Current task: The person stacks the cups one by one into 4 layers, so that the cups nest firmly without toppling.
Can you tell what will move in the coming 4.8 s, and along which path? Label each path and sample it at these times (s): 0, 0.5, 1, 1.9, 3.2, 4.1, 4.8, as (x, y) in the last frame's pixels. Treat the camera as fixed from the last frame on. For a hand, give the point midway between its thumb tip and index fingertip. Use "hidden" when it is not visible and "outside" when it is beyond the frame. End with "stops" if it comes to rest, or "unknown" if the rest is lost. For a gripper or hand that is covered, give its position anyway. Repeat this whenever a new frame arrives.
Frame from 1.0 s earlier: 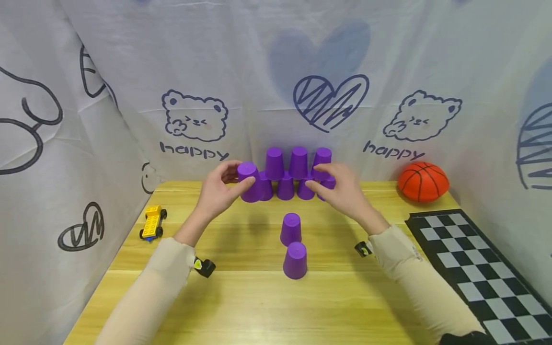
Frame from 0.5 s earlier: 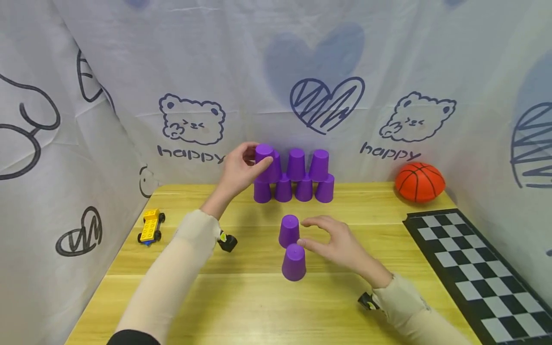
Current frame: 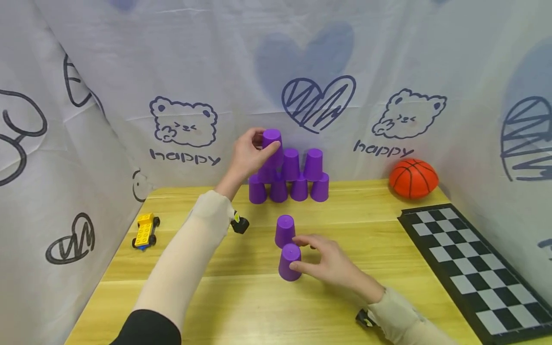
purple plastic cup: (290, 262) (290, 262) (293, 264) (294, 264) (321, 213) (309, 150) (304, 141)
left hand: (271, 140) (273, 134) (277, 134) (276, 133) (257, 159) (283, 220) (287, 223)
right hand: (289, 249) (287, 250) (289, 252) (291, 252) (316, 204) (304, 140) (300, 133)

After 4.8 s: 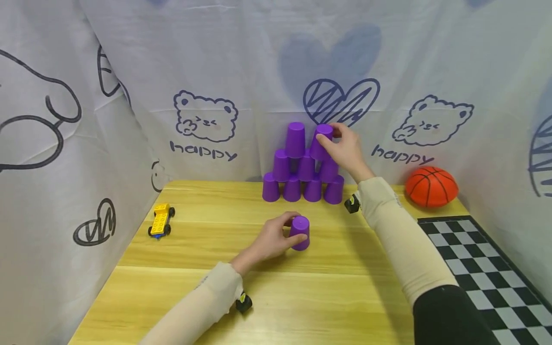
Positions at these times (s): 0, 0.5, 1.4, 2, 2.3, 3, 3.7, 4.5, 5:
purple plastic cup: (299, 233) (300, 232) (299, 234) (299, 234) (299, 233) (299, 234) (297, 201) (301, 127) (307, 112)
left hand: (301, 224) (301, 223) (300, 226) (300, 226) (299, 226) (299, 226) (296, 196) (299, 124) (304, 109)
right hand: (319, 134) (318, 133) (318, 134) (326, 136) (337, 145) (339, 175) stops

